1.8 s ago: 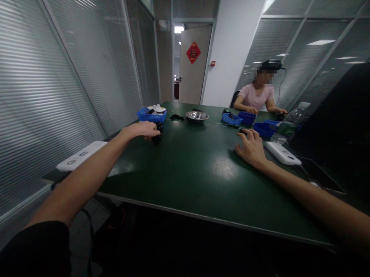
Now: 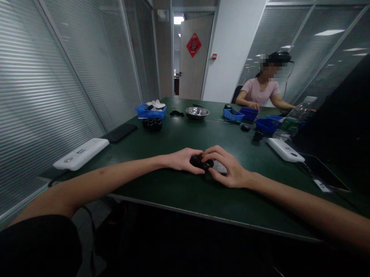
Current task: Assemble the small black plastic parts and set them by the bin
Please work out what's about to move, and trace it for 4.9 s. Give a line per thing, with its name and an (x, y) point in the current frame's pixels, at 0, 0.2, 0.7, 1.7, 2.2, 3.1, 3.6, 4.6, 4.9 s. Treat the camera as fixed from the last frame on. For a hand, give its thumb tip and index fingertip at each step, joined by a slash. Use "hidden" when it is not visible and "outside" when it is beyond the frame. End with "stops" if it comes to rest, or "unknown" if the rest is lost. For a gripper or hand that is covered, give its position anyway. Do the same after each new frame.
small black plastic part: (201, 162) (201, 161) (203, 156) stops
left hand: (205, 173)/(206, 165) (205, 172)/(206, 163) (206, 164)/(206, 156) stops
right hand: (210, 172)/(203, 163) (213, 171)/(208, 164) (209, 161)/(207, 154) stops

